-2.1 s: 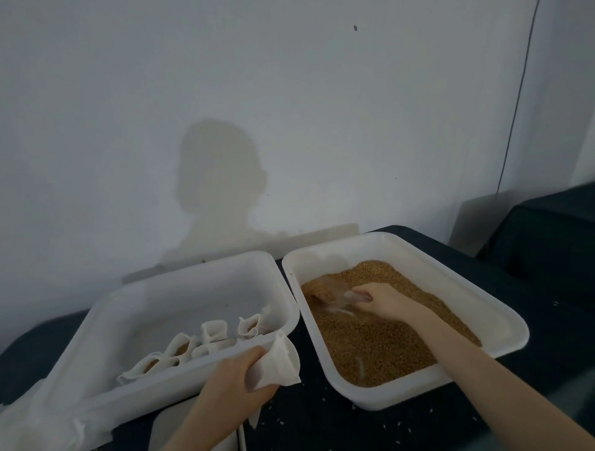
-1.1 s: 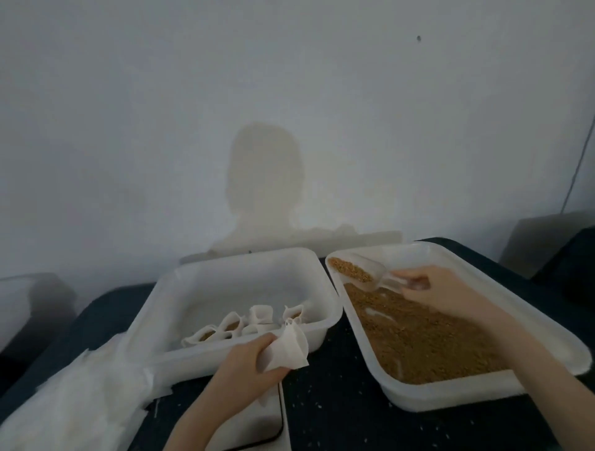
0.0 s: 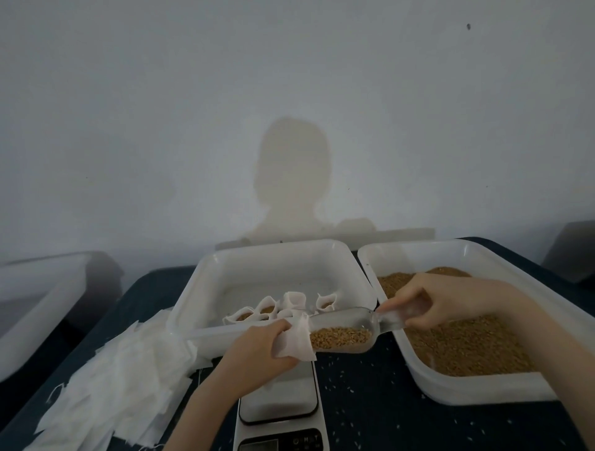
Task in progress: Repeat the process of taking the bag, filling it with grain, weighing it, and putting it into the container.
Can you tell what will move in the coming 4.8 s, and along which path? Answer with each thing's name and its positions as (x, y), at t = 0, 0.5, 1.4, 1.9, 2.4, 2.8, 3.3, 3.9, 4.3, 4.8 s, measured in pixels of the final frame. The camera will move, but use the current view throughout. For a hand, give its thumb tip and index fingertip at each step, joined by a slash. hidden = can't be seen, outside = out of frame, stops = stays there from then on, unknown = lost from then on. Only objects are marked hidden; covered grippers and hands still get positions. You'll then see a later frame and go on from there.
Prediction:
clear plastic scoop: (346, 330) (341, 339) (322, 300) (329, 305) (397, 286) (414, 322) stops
small white drawstring bag: (295, 340) (301, 349) (306, 343) (297, 333) (292, 340) (282, 363) (275, 374) (267, 374) stops
left hand: (305, 354)/(300, 332) (324, 373)/(315, 334) (324, 340)/(315, 327) (319, 339)/(307, 315) (301, 324)/(304, 326) (283, 343)/(288, 346) (271, 365)/(277, 365) (211, 363)/(222, 362) (210, 374)/(218, 367) (212, 373)/(219, 367)
right hand: (402, 322)/(368, 310) (390, 327)/(356, 320) (321, 259)/(307, 245) (359, 280)/(352, 261) (426, 299)/(448, 315) (425, 331)/(453, 345) (322, 340)/(333, 360) (335, 350)/(335, 372) (340, 347)/(336, 369) (340, 347)/(336, 369)

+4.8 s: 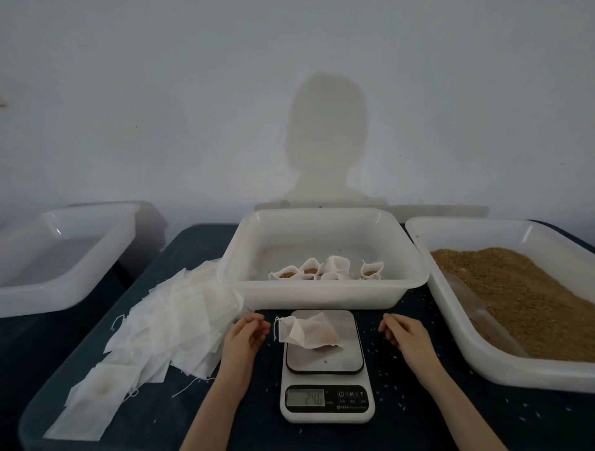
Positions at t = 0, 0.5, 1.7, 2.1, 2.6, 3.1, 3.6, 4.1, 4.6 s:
small white drawstring bag: (310, 331) (314, 331) (268, 272) stops
small white drawstring bag: hidden hidden hidden hidden (218, 297) (325, 314) (324, 309) (343, 316) (346, 323)
left hand: (257, 323)/(264, 318) (296, 330)/(297, 325) (250, 261)/(254, 268) (194, 326)/(198, 314) (205, 285)/(206, 278) (309, 284)/(322, 285) (314, 297)/(287, 279) (341, 301)/(338, 306) (343, 318)/(338, 319)
right hand: (384, 315)/(379, 335) (383, 315)/(378, 335) (380, 317)/(376, 337) (379, 319)/(376, 339) (375, 318)/(372, 338) (336, 299)/(329, 304) (336, 309)/(331, 315) (346, 301)/(350, 320) (351, 315)/(337, 312)

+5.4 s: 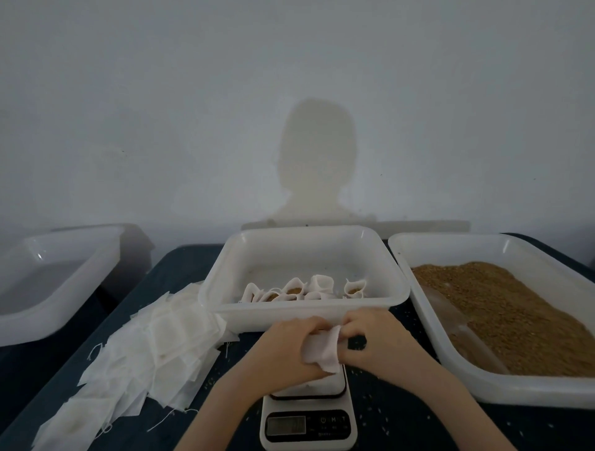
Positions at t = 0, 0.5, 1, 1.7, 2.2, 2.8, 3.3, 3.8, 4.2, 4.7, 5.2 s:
clear plastic scoop: (448, 313) (448, 313) (446, 310) (516, 310) (455, 287) (431, 259) (414, 247) (356, 305) (353, 315) (357, 326) (355, 305)
small white drawstring bag: (323, 350) (334, 342) (351, 337) (380, 334) (383, 345) (374, 341) (341, 326) (300, 313) (307, 320) (313, 332) (320, 330)
left hand: (342, 366)/(339, 323) (349, 358)/(335, 337) (367, 355)/(352, 334) (394, 350)/(380, 334) (396, 360)/(378, 348) (389, 357)/(373, 343) (356, 342)/(341, 326) (317, 326)/(302, 301) (325, 336)/(311, 305) (334, 353)/(324, 306) (345, 343)/(331, 316)
right hand: (326, 355)/(335, 364) (357, 330)/(355, 330) (458, 309)/(471, 315) (536, 302)/(561, 306) (473, 297)/(481, 304) (463, 284)/(458, 274) (456, 273)/(446, 260) (423, 306)/(401, 293) (417, 311)/(394, 303) (415, 313)/(390, 308) (382, 276)/(370, 251)

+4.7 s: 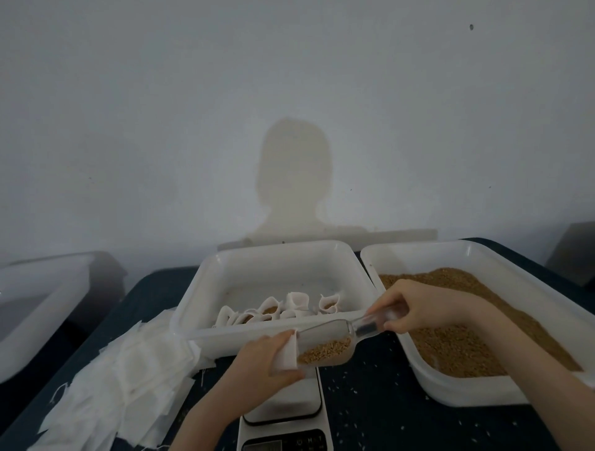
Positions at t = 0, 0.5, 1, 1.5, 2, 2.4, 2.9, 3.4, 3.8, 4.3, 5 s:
clear plastic scoop: (327, 342) (324, 322) (324, 313) (388, 299) (478, 323) (435, 314) (414, 301) (406, 282) (360, 324) (349, 334) (352, 323)
small white drawstring bag: (286, 352) (293, 349) (298, 349) (310, 342) (336, 345) (336, 346) (332, 345) (319, 338) (307, 337) (307, 342) (319, 342)
left hand: (307, 372)/(297, 324) (318, 360)/(304, 334) (318, 356)/(305, 334) (332, 357)/(319, 320) (355, 368)/(347, 324) (355, 371)/(349, 329) (350, 365)/(343, 324) (338, 359)/(332, 322) (330, 354)/(320, 320) (337, 362)/(319, 324) (347, 358)/(331, 331)
right hand: (380, 325)/(357, 322) (347, 292)/(336, 268) (339, 278)/(325, 255) (441, 297)/(433, 287) (516, 308)/(505, 299) (470, 310)/(464, 301) (446, 308)/(454, 313) (458, 299)/(443, 284) (420, 327)/(399, 314) (398, 329)/(380, 315) (385, 295)/(365, 280)

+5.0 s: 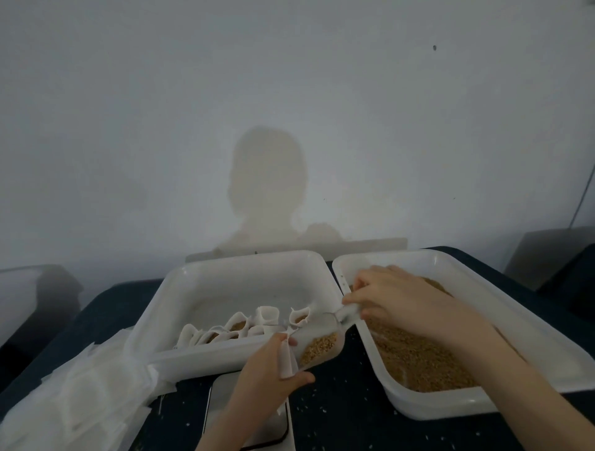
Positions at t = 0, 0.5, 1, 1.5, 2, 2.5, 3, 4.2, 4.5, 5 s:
clear plastic scoop: (319, 339) (289, 323) (277, 321) (274, 313) (291, 349) (379, 308) (385, 335) (379, 328) stops
small white drawstring bag: (286, 360) (273, 354) (266, 349) (256, 348) (244, 360) (251, 373) (256, 389) (243, 401) (243, 401) (238, 406)
left hand: (315, 376)/(298, 348) (298, 356)/(284, 350) (292, 350)/(278, 337) (282, 350)/(264, 333) (255, 346)/(250, 330) (259, 346)/(261, 338) (257, 369)/(262, 360) (184, 396)/(190, 383) (178, 403)/(187, 390) (180, 402)/(189, 393)
right hand: (352, 310)/(332, 294) (311, 290)/(297, 291) (298, 269)/(288, 291) (312, 263)/(284, 264) (332, 398)/(332, 364) (401, 335)/(407, 329) (417, 338)/(412, 345) (308, 382)/(302, 390) (305, 382)/(301, 390) (236, 416)/(215, 388)

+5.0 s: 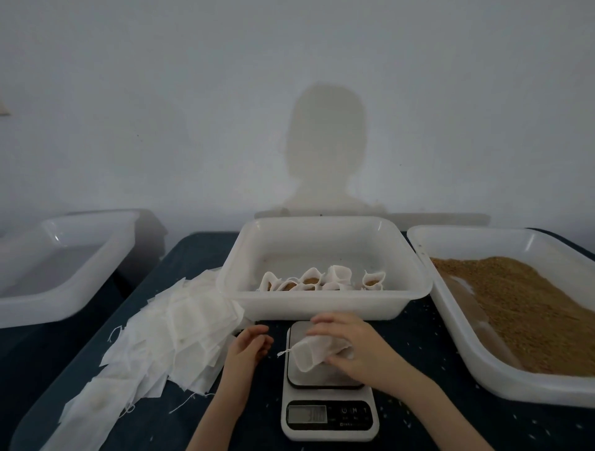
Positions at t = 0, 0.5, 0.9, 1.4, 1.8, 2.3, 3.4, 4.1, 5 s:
small white drawstring bag: (315, 351) (315, 332) (294, 247) (291, 279) (286, 274) stops
small white drawstring bag: hidden hidden hidden hidden hidden (193, 322) (309, 326) (342, 326) (350, 314)
left hand: (262, 338)/(269, 332) (263, 340)/(270, 333) (264, 342)/(272, 337) (266, 341)/(274, 334) (204, 322)/(206, 310) (168, 363)/(179, 332) (293, 291)/(297, 277) (344, 306)/(352, 307) (352, 309)/(351, 299)
right hand: (319, 358)/(302, 330) (309, 307)/(303, 312) (296, 226)/(289, 226) (287, 275)/(283, 279) (282, 268)/(275, 263) (247, 307)/(234, 302) (313, 320)/(315, 338) (340, 305)/(343, 320) (347, 313)/(342, 327)

